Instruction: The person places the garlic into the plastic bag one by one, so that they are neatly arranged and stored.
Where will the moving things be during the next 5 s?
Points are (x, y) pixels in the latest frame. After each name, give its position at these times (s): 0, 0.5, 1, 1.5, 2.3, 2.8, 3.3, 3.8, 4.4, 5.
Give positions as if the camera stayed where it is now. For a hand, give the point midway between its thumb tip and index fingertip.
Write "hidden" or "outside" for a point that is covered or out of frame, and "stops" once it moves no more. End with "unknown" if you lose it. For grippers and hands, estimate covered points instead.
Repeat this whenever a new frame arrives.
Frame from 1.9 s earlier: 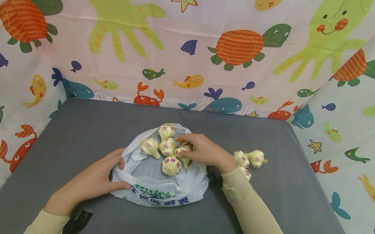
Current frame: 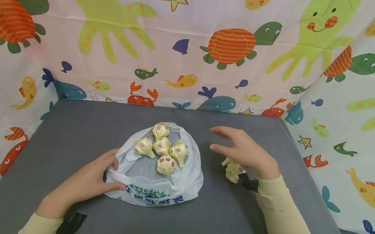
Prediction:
white garlic bulb with purple marks: (229, 161) (229, 161) (229, 161) (232, 156) (231, 156) (231, 152) (224, 146) (212, 141) (198, 142) (186, 146)
right hand: (211, 140) (222, 143) (229, 148) (229, 151) (229, 151) (229, 147) (223, 142) (211, 139) (197, 142) (186, 145)

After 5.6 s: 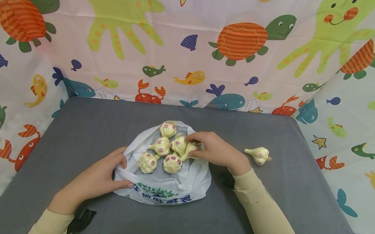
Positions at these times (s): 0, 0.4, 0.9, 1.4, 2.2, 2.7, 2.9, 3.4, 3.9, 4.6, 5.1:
right hand: (189, 147) (186, 148) (186, 147) (186, 146) (187, 144) (187, 144) (187, 145) (187, 145) (188, 144) (198, 140) (215, 140)

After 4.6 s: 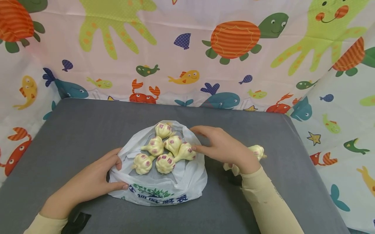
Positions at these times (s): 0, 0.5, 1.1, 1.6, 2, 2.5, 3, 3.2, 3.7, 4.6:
white garlic bulb with purple marks: (257, 152) (257, 152) (257, 152) (257, 152) (257, 152) (255, 152) (255, 153) (254, 152) (251, 148) (223, 140)
right hand: (193, 140) (210, 139) (231, 142) (244, 146) (248, 148) (248, 149) (249, 149) (249, 148) (246, 145) (220, 140)

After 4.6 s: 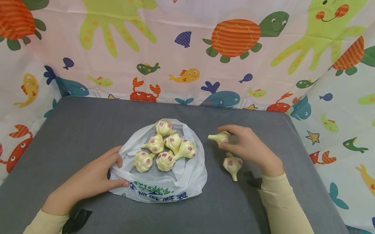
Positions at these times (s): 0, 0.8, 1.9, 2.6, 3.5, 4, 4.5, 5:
white garlic bulb with purple marks: (223, 138) (199, 140) (187, 146) stops
right hand: (220, 138) (198, 140) (185, 146) (185, 145) (193, 143) (198, 144) (206, 145) (213, 149)

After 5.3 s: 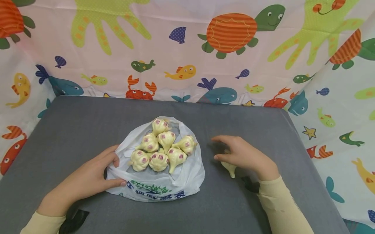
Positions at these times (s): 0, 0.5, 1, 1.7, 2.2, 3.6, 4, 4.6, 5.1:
white garlic bulb with purple marks: (229, 166) (229, 166) (234, 163) (237, 162) (237, 162) (207, 132) (199, 129) (191, 129) (185, 131)
right hand: (215, 149) (219, 152) (221, 153) (226, 155) (225, 155) (200, 125) (193, 123) (186, 121) (180, 123)

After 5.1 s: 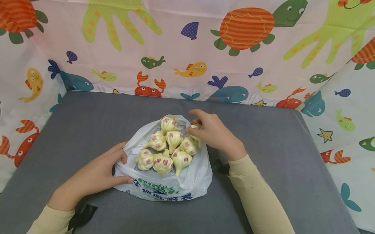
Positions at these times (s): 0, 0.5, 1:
white garlic bulb with purple marks: (195, 131) (186, 133) (182, 135)
right hand: (189, 122) (180, 125) (176, 128)

